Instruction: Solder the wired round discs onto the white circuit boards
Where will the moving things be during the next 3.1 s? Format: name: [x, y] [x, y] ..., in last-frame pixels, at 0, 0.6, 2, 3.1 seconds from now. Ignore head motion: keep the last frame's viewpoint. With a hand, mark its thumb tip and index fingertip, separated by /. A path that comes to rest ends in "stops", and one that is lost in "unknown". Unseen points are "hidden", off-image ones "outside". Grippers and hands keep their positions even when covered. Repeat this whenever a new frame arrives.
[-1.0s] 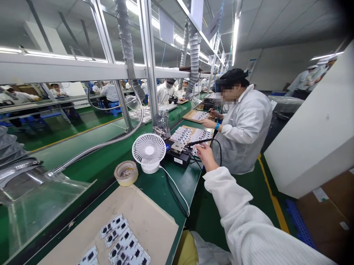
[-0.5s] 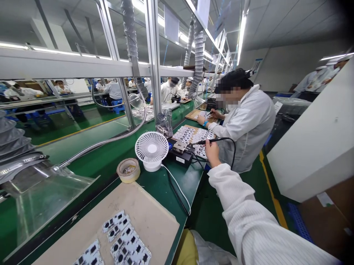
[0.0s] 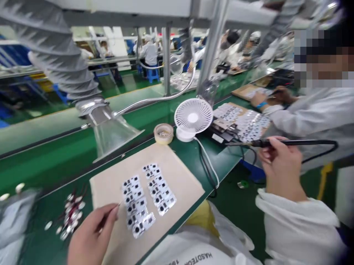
black soldering iron: [277, 143] [174, 159] [144, 170] [141, 180]
left hand: [116, 213]/[116, 212] [114, 196]/[115, 198] [108, 204]/[109, 208] [108, 203]/[110, 207]
right hand: [258, 141]/[262, 143] [160, 163]/[162, 159] [131, 179]/[133, 177] [127, 185]/[128, 184]

